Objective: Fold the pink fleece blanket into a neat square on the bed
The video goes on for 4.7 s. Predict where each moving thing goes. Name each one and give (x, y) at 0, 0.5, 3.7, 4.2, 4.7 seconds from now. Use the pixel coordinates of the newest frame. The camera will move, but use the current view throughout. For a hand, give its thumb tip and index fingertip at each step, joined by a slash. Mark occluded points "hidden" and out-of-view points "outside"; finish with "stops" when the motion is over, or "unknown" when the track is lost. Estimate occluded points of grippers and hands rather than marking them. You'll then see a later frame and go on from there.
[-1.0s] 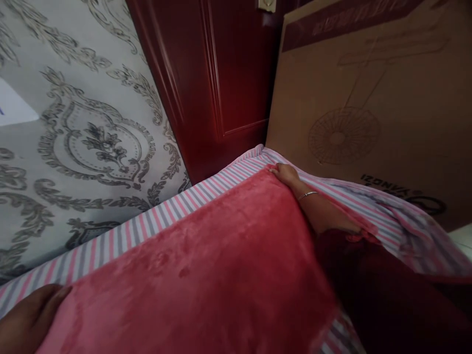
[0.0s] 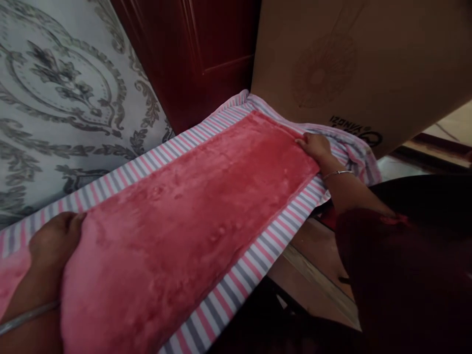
pink fleece blanket: (170, 226) (145, 254) (165, 242) (170, 248) (179, 257)

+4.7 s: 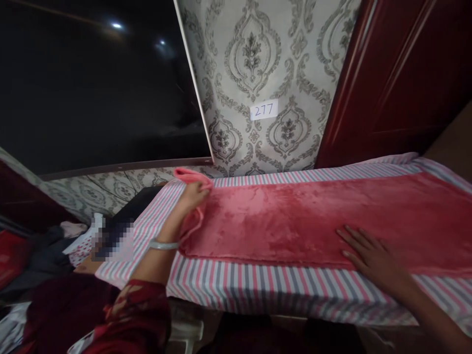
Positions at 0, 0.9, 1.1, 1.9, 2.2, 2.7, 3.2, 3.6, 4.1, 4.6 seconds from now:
pink fleece blanket: (321, 221) (318, 219) (314, 217) (325, 216) (325, 222) (322, 221) (320, 220) (311, 220) (305, 215) (302, 222)
left hand: (216, 193)/(215, 192) (243, 244)/(251, 235) (244, 245)/(252, 236) (262, 247)/(269, 239) (267, 248)/(272, 240) (236, 228)/(230, 213) (232, 241)/(227, 223) (235, 255)/(240, 236) (224, 205)/(228, 198) (228, 196)/(221, 189)
right hand: (343, 251)/(336, 231) (262, 200)/(261, 194) (248, 195)/(250, 187) (259, 198)/(255, 188) (261, 197)/(258, 186) (249, 205)/(252, 188) (248, 218)/(251, 204) (233, 211)/(230, 198) (237, 194)/(235, 187) (241, 198)/(244, 188)

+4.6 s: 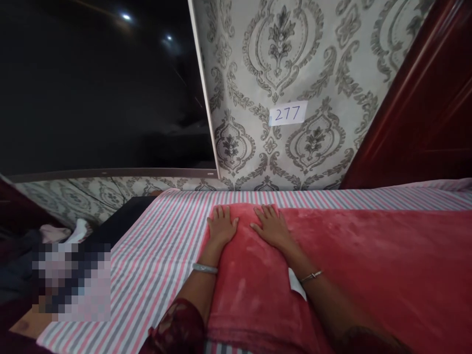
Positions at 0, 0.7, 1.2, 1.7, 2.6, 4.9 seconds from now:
pink fleece blanket: (339, 270) (357, 272) (363, 263) (349, 273) (332, 271) hidden
left hand: (235, 218)/(226, 207) (224, 211)/(215, 204) (220, 215)/(219, 220) unknown
right hand: (251, 223)/(255, 208) (251, 219)/(254, 207) (271, 211)/(275, 205) (262, 191)/(265, 190) (252, 281)/(248, 248) unknown

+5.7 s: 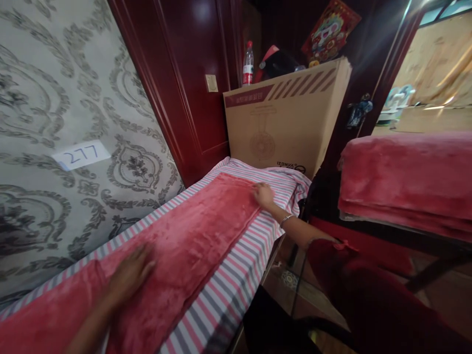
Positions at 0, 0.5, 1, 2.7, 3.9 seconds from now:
pink fleece blanket: (170, 256) (177, 246) (176, 252) (154, 282) (141, 321)
left hand: (148, 261)/(152, 250) (173, 271)/(174, 250) (174, 272)/(175, 250) (149, 260)/(149, 246) unknown
right hand: (254, 192)/(251, 189) (267, 190)/(268, 189) (268, 191)/(270, 190) unknown

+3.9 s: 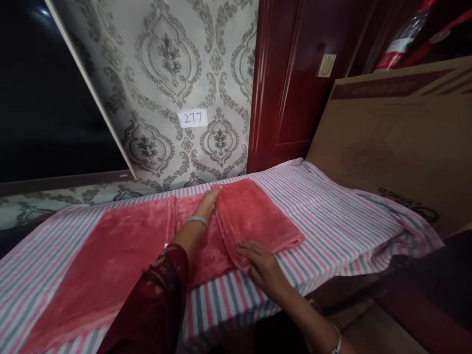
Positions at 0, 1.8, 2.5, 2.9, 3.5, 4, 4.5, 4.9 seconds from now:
pink fleece blanket: (195, 251) (185, 242) (182, 235) (182, 233) (180, 235) (179, 232) (185, 229) (183, 239)
right hand: (252, 262)/(234, 251) (224, 269)/(216, 259) (281, 241)/(278, 237) (290, 242)/(289, 239) (290, 240)/(282, 228) (286, 242)/(279, 224) (285, 244)/(275, 230) (286, 247)/(278, 235)

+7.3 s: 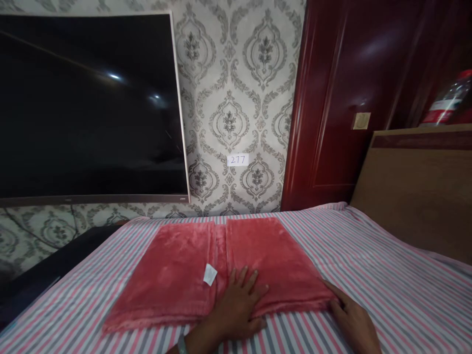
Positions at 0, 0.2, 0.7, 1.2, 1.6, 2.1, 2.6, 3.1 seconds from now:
pink fleece blanket: (220, 267) (220, 264) (225, 266) (224, 264) (235, 259) (267, 258) (264, 258) (269, 256)
left hand: (262, 335)/(269, 289) (249, 297)/(253, 273) (154, 263)/(148, 256) (150, 266)/(148, 257) (212, 206)/(219, 194) (255, 230)/(257, 224) (232, 233)/(227, 230) (241, 240)/(235, 231)
right hand: (331, 296)/(319, 281) (333, 298)/(323, 285) (254, 280)/(245, 257) (211, 324)/(207, 286) (237, 222)/(231, 218) unknown

